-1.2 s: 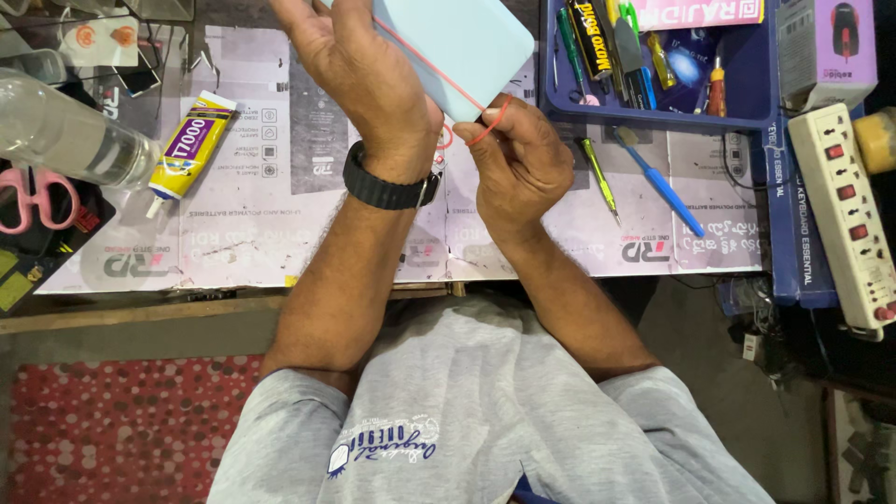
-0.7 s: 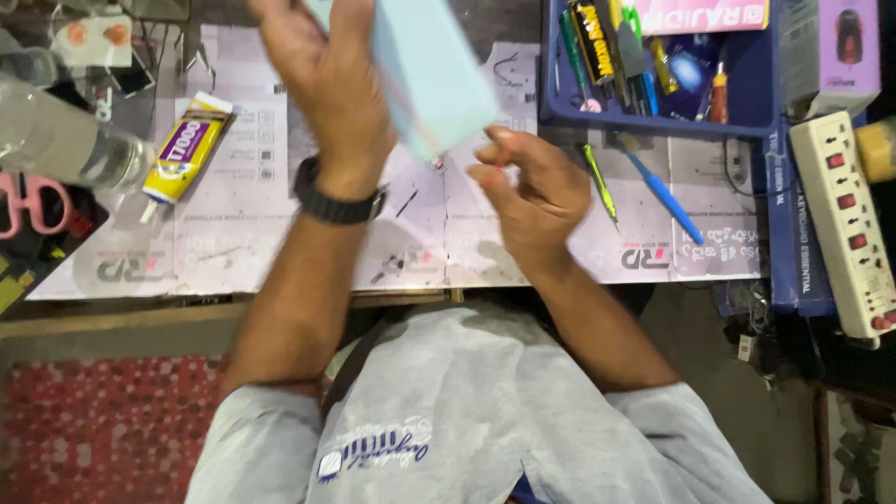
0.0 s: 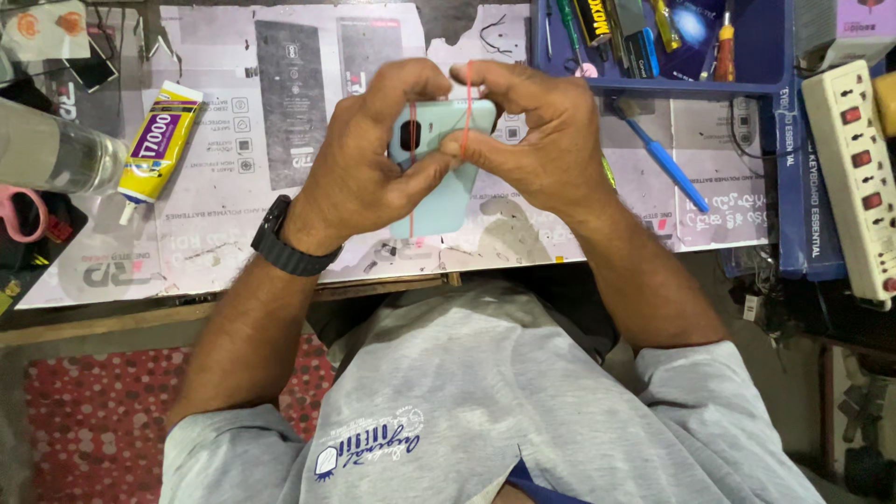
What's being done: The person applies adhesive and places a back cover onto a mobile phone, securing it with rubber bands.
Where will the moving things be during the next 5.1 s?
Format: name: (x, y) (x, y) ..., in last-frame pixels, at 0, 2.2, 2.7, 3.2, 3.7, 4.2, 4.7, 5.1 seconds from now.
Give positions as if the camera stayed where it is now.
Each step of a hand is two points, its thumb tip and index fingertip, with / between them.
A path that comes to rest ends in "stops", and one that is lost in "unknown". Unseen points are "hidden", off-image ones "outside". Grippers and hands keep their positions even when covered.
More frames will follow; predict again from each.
light blue smartphone: (437, 165) hidden hidden (348, 59) (474, 293) (466, 287) (459, 299) (462, 302)
red rubber band: (466, 119) (321, 94) (323, 80) (380, 60) (485, 261) (480, 273) (477, 291) (475, 304)
right hand: (450, 145)/(460, 72) (471, 307)/(481, 284) (566, 311)/(557, 283) (658, 234)/(542, 158) (514, 228)/(477, 138) (499, 247)/(494, 146) (490, 276)/(477, 186) (486, 284)/(477, 205)

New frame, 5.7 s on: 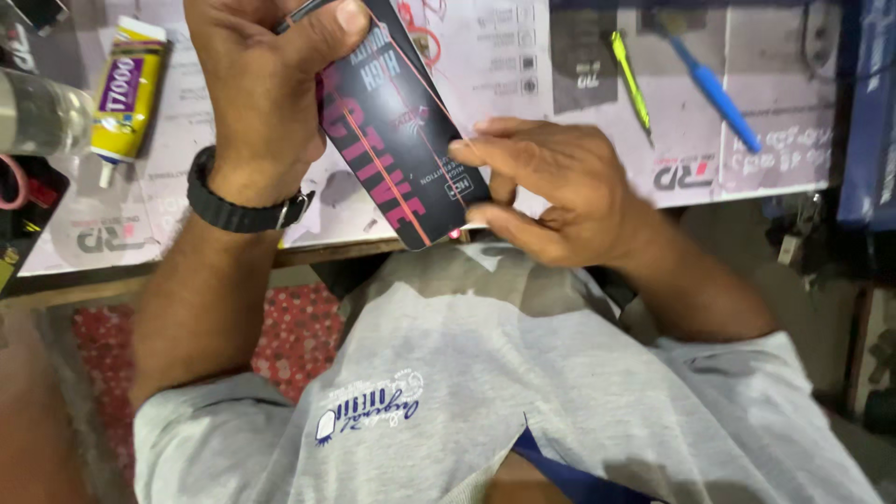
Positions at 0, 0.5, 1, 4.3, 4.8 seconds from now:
light blue smartphone: (389, 126) (366, 54) outside hidden (345, 66)
red rubber band: (417, 133) (395, 47) outside hidden (348, 87)
red rubber band: (424, 46) (424, 46) (424, 46) (424, 46) (434, 62)
left hand: (361, 23)/(335, 37) outside outside unknown
right hand: (468, 206)/(453, 143) (484, 128)/(550, 95) (512, 79)/(599, 60) (451, 28)/(458, 25) (480, 42)/(495, 18)

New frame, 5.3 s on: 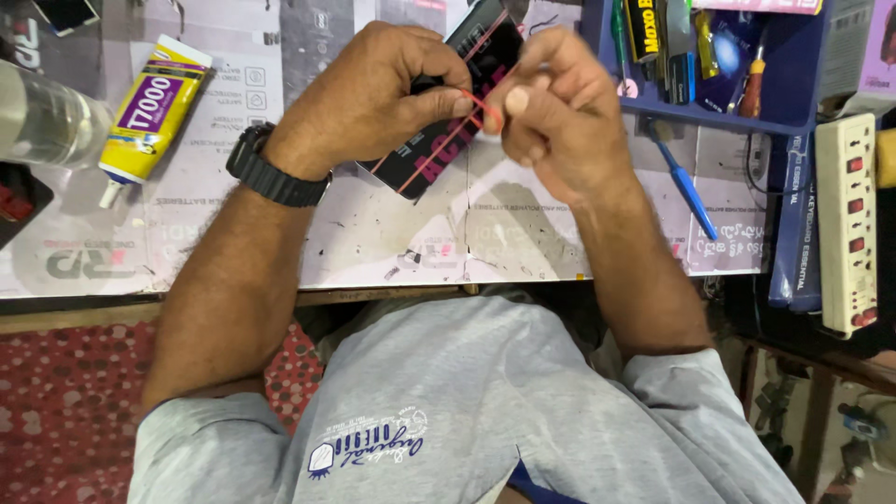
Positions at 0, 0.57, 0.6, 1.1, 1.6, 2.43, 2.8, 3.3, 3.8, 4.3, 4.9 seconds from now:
light blue smartphone: (445, 112) (477, 90) (477, 94) (460, 78) (455, 92) (493, 113) (487, 118) (485, 153) (508, 153) (523, 160) (510, 149)
red rubber band: (437, 151) (447, 157) (447, 159) (474, 92) (464, 97) (497, 136) (493, 141) (478, 178) (508, 150) (522, 163) (510, 154)
red rubber band: (483, 109) (485, 133) (486, 137) (605, 78) (584, 73) (567, 111) (563, 115) (550, 130) (537, 140) (543, 149) (532, 143)
left hand: (470, 109)/(461, 97) (477, 108)/(477, 102) (478, 110)/(480, 104) (457, 85)/outside (456, 67)/(496, 3) (490, 136)/(496, 95) (485, 127)/(491, 82) (487, 158)/(502, 105) (492, 171)/(516, 118) (502, 163)/(493, 142) (492, 154)/(468, 132)
right hand: (516, 93)/(525, 67) (484, 141)/(463, 134) (481, 146)/(460, 138) (591, 75)/(591, 53) (557, 94)/(576, 36) (555, 105)/(552, 86) (543, 123)/(549, 93) (518, 172)/(549, 90) (512, 170)/(525, 119) (508, 178)/(528, 137) (496, 171)/(516, 132)

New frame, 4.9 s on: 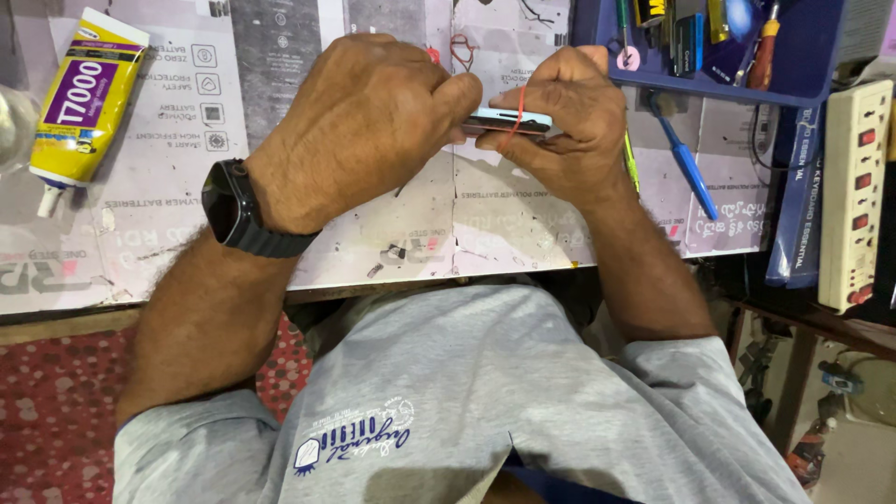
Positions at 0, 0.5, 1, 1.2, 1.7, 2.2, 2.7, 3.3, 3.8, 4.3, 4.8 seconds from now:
light blue smartphone: (493, 123) (494, 122) (495, 123) (494, 124) (494, 125) (497, 124) (498, 133) (496, 136) (505, 136) (441, 68) (441, 59)
red rubber band: (493, 129) (494, 127) (495, 128) (494, 130) (494, 130) (497, 129) (498, 138) (509, 140) (515, 138) (454, 92) (449, 54)
red rubber band: (518, 115) (519, 115) (521, 115) (522, 117) (522, 117) (521, 117) (517, 124) (503, 127) (493, 147) (475, 94) (470, 113)
left hand: (473, 130)/(444, 105) (470, 136)/(447, 104) (475, 127)/(464, 93) (477, 123)/(466, 94) (473, 121)/(457, 101) (474, 135)/(458, 106) (469, 127)/(455, 120) (451, 121)/(448, 115) (481, 131)/(501, 87) (448, 74)/outside (435, 42)/outside
right hand: (479, 147)/(499, 103) (478, 148)/(503, 97) (479, 151)/(505, 97) (478, 151)/(504, 96) (478, 153)/(504, 100) (478, 151)/(506, 98) (477, 153)/(501, 110) (475, 175)/(502, 101) (483, 180)/(500, 117) (493, 240)/(535, 230) (466, 201)/(511, 194)

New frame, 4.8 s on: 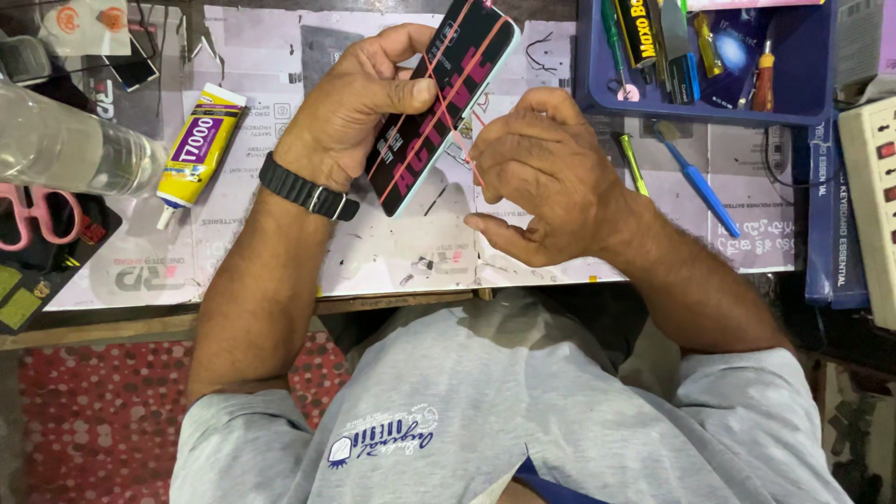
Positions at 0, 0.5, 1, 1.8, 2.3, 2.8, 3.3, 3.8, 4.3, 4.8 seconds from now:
light blue smartphone: (442, 105) (432, 106) (414, 97) (442, 99) (516, 243) (499, 289) (470, 318) (452, 184) (422, 168) (461, 164)
red rubber band: (448, 101) (437, 108) (420, 100) (454, 115) (529, 215) (502, 268) (467, 338) (462, 204) (432, 184) (473, 188)
red rubber band: (462, 140) (486, 145) (520, 148) (524, 176) (573, 220) (534, 258) (505, 295) (480, 187) (473, 183) (488, 185)
left hand: (434, 91)/(455, 44) (425, 93)/(444, 46) (408, 85)/(422, 29) (432, 102)/(432, 33) (549, 287)/(576, 278) (509, 287)/(494, 221) (487, 310)/(492, 286) (442, 168)/(436, 129) (415, 148)/(406, 98) (433, 171)/(399, 95)
right hand: (466, 213)/(499, 200) (491, 218)/(544, 210) (614, 269)/(634, 266) (765, 284)/(654, 215) (689, 226)/(572, 148) (561, 301)/(534, 185) (548, 311)/(500, 213) (517, 254)/(518, 237) (534, 267)/(549, 257) (649, 263)/(597, 234)

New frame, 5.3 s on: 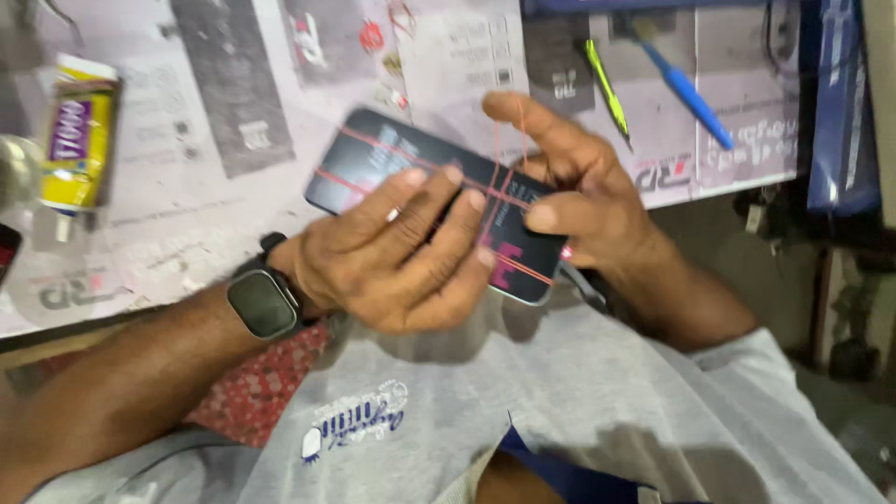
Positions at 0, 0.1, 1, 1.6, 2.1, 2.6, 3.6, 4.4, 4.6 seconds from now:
light blue smartphone: (441, 203) (442, 187) (396, 190) (389, 95) (449, 172) (361, 150) (270, 90) (280, 35) (329, 65)
red rubber band: (420, 162) (415, 150) (402, 220) (408, 111) (477, 167) (390, 159) (282, 120) (323, 81) (339, 38)
red rubber band: (501, 189) (494, 183) (423, 175) (389, 80) (439, 149) (372, 124) (233, 75) outside hidden
red rubber band: (371, 36) (371, 36) (371, 36) (371, 36) (371, 36) (374, 46) (380, 61) (310, 40) (380, 82)
left hand: (481, 250)/(481, 243) (486, 258)/(472, 222) (394, 159)/(381, 139) (347, 75)/(320, 50) (400, 155)/(387, 149) (323, 114)/(305, 73) (200, 85)/(213, 56) (278, 32)/(254, 40) (347, 90)/(335, 72)
right hand: (551, 205)/(494, 97) (521, 225)/(488, 104) (517, 247)/(472, 182) (477, 135)/(551, 8) (480, 103)/(477, 32) (416, 77)/(397, 10) (392, 57)/(389, 46) (403, 70)/(396, 76) (400, 93)/(391, 111)

